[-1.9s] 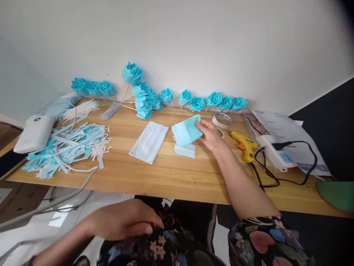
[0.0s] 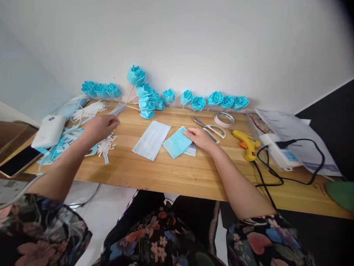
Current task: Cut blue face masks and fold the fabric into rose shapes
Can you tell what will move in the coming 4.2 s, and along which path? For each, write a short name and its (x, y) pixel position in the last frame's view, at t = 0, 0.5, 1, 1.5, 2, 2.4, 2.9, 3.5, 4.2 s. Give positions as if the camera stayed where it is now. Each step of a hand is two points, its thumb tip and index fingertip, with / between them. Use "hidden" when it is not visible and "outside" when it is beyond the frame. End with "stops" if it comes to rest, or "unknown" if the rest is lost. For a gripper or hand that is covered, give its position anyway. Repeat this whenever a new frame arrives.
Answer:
folded blue mask fabric piece: (178, 143) (171, 139) (169, 135) (168, 137) (168, 139) (169, 140) (169, 141) stops
blue fabric rose: (199, 103) (199, 103) (199, 103) (199, 103) (207, 86) (201, 97) (202, 98) (203, 97) (204, 95)
left hand: (118, 123)/(119, 123) (172, 132)/(175, 116) (169, 132)/(167, 135) (168, 133)/(168, 136) (169, 135)/(169, 138) (169, 136)/(170, 138) (170, 137)/(170, 139) (171, 138)/(170, 141) (170, 139)/(169, 142)
right hand: (183, 133)/(188, 139) (178, 128)/(185, 136) (205, 108)/(203, 116) (206, 104)/(201, 112) (211, 91)/(207, 102) (209, 95)/(205, 106) (202, 112)/(200, 117) (195, 107)/(197, 109) (199, 106)/(198, 110)

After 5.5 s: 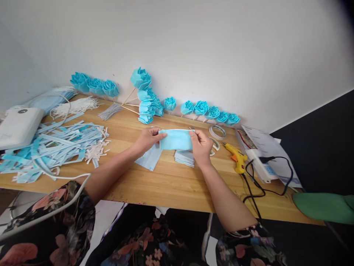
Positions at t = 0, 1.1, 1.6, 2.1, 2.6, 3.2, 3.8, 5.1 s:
folded blue mask fabric piece: (176, 140) (175, 142) (181, 133) (171, 134) (170, 132) (175, 142) (181, 145) (177, 134)
left hand: (169, 134)/(162, 139) (171, 134)/(172, 128) (181, 125)/(176, 130) (170, 123)/(165, 130) (171, 123)/(166, 129) (177, 131)/(174, 136) (181, 141)/(175, 145) (177, 129)/(172, 133)
right hand: (191, 131)/(190, 138) (187, 134)/(184, 137) (189, 134)/(181, 130) (171, 145)/(181, 153) (172, 145)/(180, 152) (179, 138)/(182, 149) (190, 132)/(186, 137) (177, 141)/(180, 147)

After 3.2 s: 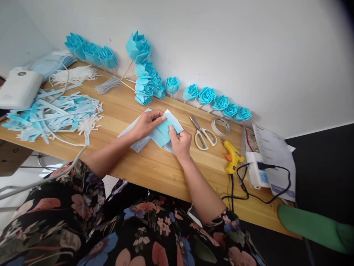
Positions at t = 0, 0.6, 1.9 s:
folded blue mask fabric piece: (165, 129) (171, 133) (168, 121)
left hand: (168, 118)/(166, 123) (171, 129)/(165, 132) (166, 116)/(163, 119)
right hand: (170, 126)/(172, 138) (182, 122)/(178, 126) (166, 128)/(170, 135)

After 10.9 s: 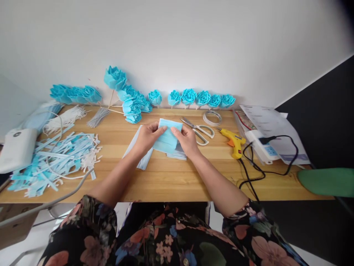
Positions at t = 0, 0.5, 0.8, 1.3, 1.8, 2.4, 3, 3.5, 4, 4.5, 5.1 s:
folded blue mask fabric piece: (168, 137) (168, 142) (162, 134) (158, 130) (167, 143) (175, 132) (176, 132) (168, 139) (157, 128) (158, 130) (162, 134)
left hand: (169, 127)/(166, 131) (170, 132)/(169, 134) (161, 124)/(162, 128) (152, 119)/(150, 129) (169, 133)/(165, 139) (166, 132)/(162, 136) (167, 133)/(163, 136) (170, 134)/(168, 135) (149, 119)/(151, 124) (152, 121)/(150, 129) (156, 123)/(156, 129)
right hand: (172, 129)/(171, 132) (171, 129)/(176, 137) (169, 131)/(171, 139) (159, 143)/(169, 148) (172, 128)/(172, 133) (186, 119)/(185, 122) (188, 118)/(187, 122) (171, 131)/(172, 134) (160, 140)/(170, 146) (157, 144)/(166, 149) (162, 136)/(167, 143)

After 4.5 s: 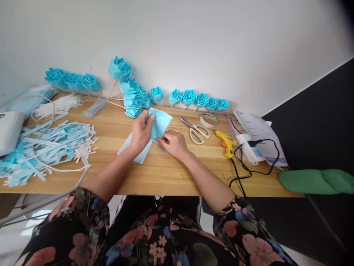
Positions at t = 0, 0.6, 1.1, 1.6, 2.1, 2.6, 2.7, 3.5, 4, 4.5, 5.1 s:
folded blue mask fabric piece: (159, 124) (163, 128) (167, 136) (177, 126) (177, 126) (177, 125) (177, 125) (177, 126) (167, 134) (161, 125) (164, 132)
left hand: (154, 115)/(151, 122) (158, 118)/(157, 123) (168, 127)/(166, 131) (165, 124)/(163, 128) (164, 124)/(163, 128) (166, 125)/(163, 128) (166, 125)/(163, 128) (166, 124)/(163, 129) (168, 126)/(162, 132) (157, 114)/(158, 119) (163, 122)/(161, 126)
right hand: (156, 139)/(164, 145) (163, 130)/(167, 138) (174, 122)/(173, 127) (191, 114)/(189, 116) (192, 114)/(189, 119) (192, 114)/(188, 119) (192, 114)/(188, 118) (190, 116)/(187, 117) (171, 127)/(170, 124) (162, 133)/(168, 139) (180, 121)/(173, 119)

